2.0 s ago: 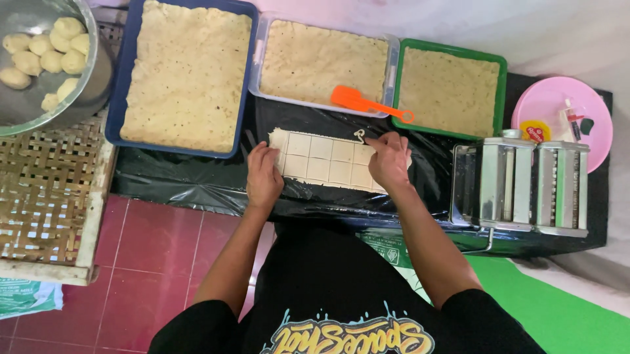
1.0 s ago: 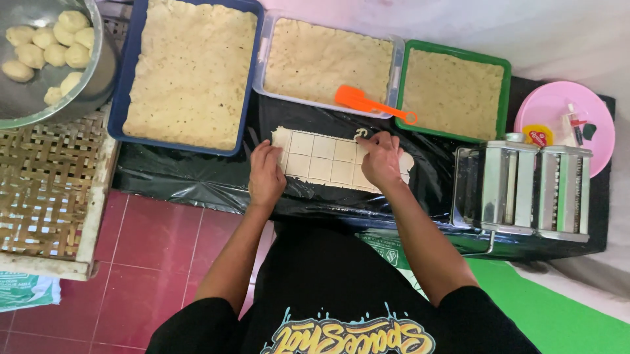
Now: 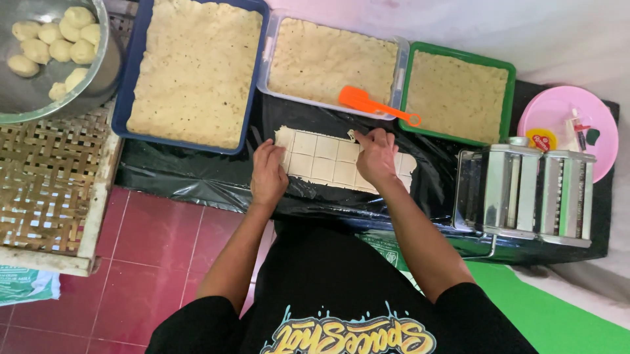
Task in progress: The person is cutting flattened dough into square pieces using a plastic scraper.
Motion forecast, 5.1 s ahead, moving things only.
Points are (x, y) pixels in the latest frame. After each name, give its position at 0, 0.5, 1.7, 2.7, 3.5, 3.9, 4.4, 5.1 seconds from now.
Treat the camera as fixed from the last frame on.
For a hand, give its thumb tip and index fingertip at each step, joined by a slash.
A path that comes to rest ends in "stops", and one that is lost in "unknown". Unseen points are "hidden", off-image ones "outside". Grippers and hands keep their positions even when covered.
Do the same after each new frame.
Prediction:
small curled dough scrap: (352, 135) (345, 133) (329, 138) (315, 138) (295, 140) (277, 140) stops
right hand: (365, 153)/(354, 138) (364, 155)/(353, 139) (363, 159)/(348, 147) (348, 159)/(333, 142) (337, 151)/(323, 135) (342, 156)/(332, 144) (336, 154)/(323, 140) (336, 146)/(327, 127)

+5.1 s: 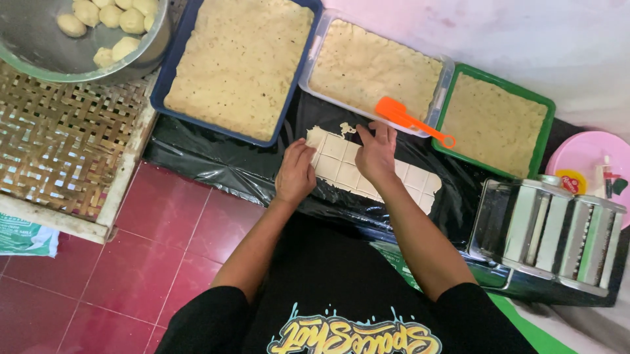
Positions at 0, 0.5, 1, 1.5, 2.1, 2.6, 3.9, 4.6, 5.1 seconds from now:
small curled dough scrap: (346, 129) (346, 129) (346, 129) (346, 129) (346, 129) (346, 129) (308, 134) hidden hidden
right hand: (365, 150)/(358, 129) (362, 154)/(351, 140) (360, 155)/(348, 141) (354, 153)/(341, 137) (351, 150)/(337, 135) (350, 151)/(335, 136) (332, 151)/(318, 133) (365, 152)/(358, 147) (357, 159)/(346, 146)

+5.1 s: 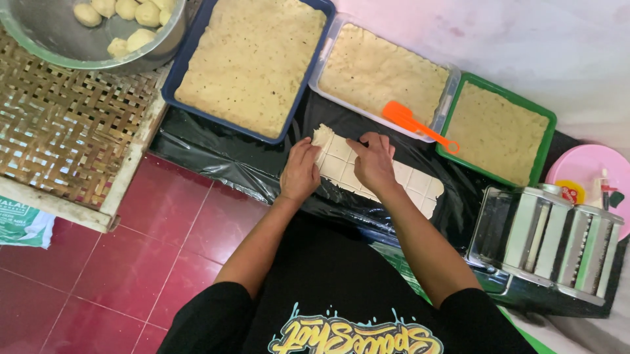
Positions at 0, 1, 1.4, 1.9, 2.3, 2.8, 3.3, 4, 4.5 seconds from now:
right hand: (360, 159)/(349, 146) (364, 161)/(351, 146) (363, 161)/(348, 143) (363, 163)/(352, 149) (352, 185)/(338, 176) (355, 189)/(341, 175) (432, 200)/(428, 187) (444, 201)/(441, 182) (446, 202)/(443, 184)

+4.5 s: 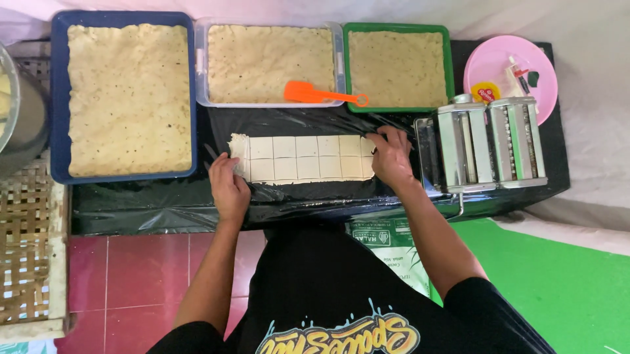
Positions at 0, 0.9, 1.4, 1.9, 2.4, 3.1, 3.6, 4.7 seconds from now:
ragged dough edge strip: (366, 156) (367, 162) (368, 165) (367, 170) (366, 172) (369, 175) (364, 176) (364, 180)
right hand: (378, 153)/(368, 139) (382, 164)/(371, 146) (382, 173)/(371, 151) (383, 182)/(369, 158) (381, 188)/(369, 162) (381, 186)/(374, 160) (374, 186)/(369, 165) (364, 184)/(365, 182)

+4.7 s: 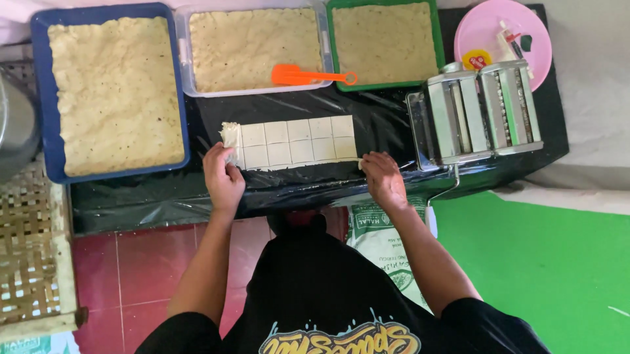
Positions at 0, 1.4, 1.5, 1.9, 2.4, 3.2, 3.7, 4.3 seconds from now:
ragged dough edge strip: (359, 162) (242, 112) (242, 112) hidden hidden hidden hidden hidden
left hand: (227, 160)/(232, 150) (224, 188)/(228, 182) (223, 186)/(227, 180) (240, 148)/(242, 141) (242, 120)/(248, 102) (242, 129)/(236, 104) (240, 127)/(239, 107) (237, 126)/(234, 103)
right hand: (360, 167)/(361, 165) (243, 109)/(241, 107) (242, 112)/(241, 109) (270, 107)/(260, 96) (355, 114)/(352, 107) (358, 115)/(355, 103) stops

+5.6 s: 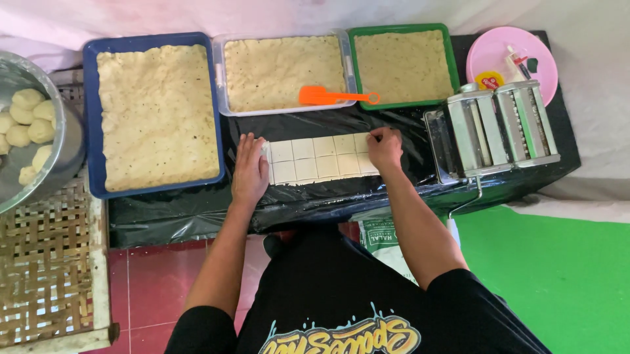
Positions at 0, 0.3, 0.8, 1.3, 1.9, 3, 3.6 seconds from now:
thin square dough piece: (361, 143) (362, 143) (363, 145) (335, 164) (332, 163) (325, 168) (325, 170)
left hand: (263, 156)/(263, 139) (261, 156)/(261, 140) (293, 154)/(295, 137) (299, 156)/(321, 147) (301, 159)/(316, 147) (292, 169)/(305, 155) (292, 168)/(306, 157)
right hand: (369, 137)/(373, 135) (368, 140)/(372, 135) (369, 142)/(367, 130) (347, 158)/(333, 142) (377, 152)/(371, 137) (378, 162)/(380, 151) (376, 156)/(381, 150)

